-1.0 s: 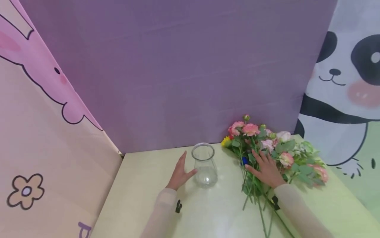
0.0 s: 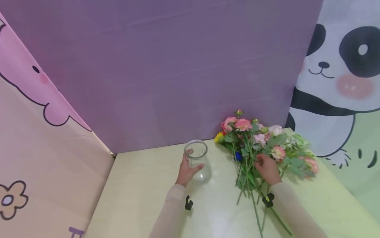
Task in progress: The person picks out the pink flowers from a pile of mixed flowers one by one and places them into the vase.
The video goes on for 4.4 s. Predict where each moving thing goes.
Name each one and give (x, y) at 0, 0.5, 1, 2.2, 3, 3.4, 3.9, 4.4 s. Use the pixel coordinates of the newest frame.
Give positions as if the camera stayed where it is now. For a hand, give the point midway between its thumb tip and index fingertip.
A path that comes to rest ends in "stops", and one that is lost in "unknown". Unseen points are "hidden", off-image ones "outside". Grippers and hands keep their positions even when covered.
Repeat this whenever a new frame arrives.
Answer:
coral pink peony stem with bud: (243, 136) (244, 135) (243, 135) (240, 135) (240, 127) (235, 121) (220, 112) (209, 101)
right hand: (257, 159) (254, 164) (254, 164) (250, 162) (250, 157) (242, 152) (228, 146) (215, 134)

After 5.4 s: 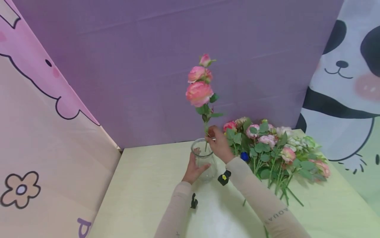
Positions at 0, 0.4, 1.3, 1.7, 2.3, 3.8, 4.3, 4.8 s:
coral pink peony stem with bud: (204, 104) (183, 119) (181, 125) (180, 128) (180, 129) (188, 126) stops
right hand: (207, 135) (201, 142) (200, 148) (198, 150) (197, 151) (223, 140) (238, 150) (239, 160)

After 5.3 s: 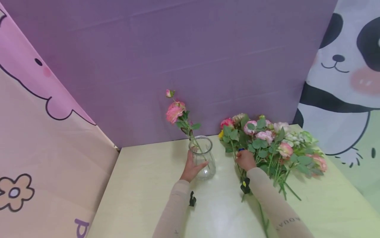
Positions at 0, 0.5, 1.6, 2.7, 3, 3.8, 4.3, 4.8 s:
deep pink rose stem: (231, 138) (230, 139) (229, 135) (223, 107) (221, 99) (217, 87) (210, 93) (201, 105)
right hand: (237, 158) (236, 160) (233, 156) (224, 132) (220, 126) (213, 112) (207, 117) (202, 128)

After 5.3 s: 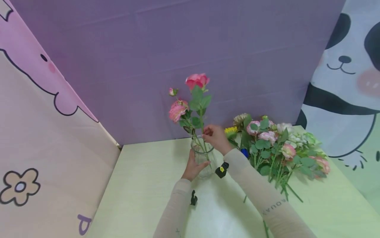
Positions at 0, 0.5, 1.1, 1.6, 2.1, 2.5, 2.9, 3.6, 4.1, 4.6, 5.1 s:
deep pink rose stem: (201, 113) (198, 118) (193, 123) (193, 124) (196, 127) stops
right hand: (203, 134) (202, 139) (201, 143) (203, 145) (201, 144) (203, 140) (216, 133) (242, 139) (255, 149) (257, 155) (255, 158)

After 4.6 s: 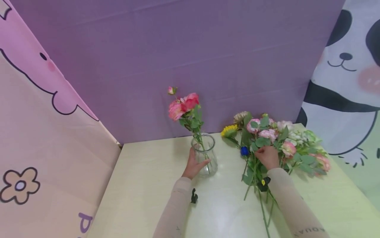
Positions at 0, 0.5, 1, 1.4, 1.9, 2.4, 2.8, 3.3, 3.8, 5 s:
light pink peony stem with bud: (256, 138) (256, 138) (256, 139) (257, 138) (258, 136) (258, 134) (253, 129) (248, 122) (242, 111) (229, 93)
right hand: (257, 153) (255, 156) (255, 157) (254, 156) (253, 154) (252, 151) (249, 147) (243, 142) (234, 131) (219, 115)

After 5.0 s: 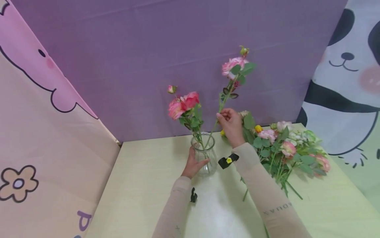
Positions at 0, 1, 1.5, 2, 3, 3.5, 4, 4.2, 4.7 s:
light pink peony stem with bud: (229, 92) (209, 106) (205, 111) (201, 115) (194, 120) (196, 119) stops
right hand: (219, 114) (207, 131) (205, 135) (203, 138) (202, 142) (203, 141) (204, 141) (204, 138) (216, 131)

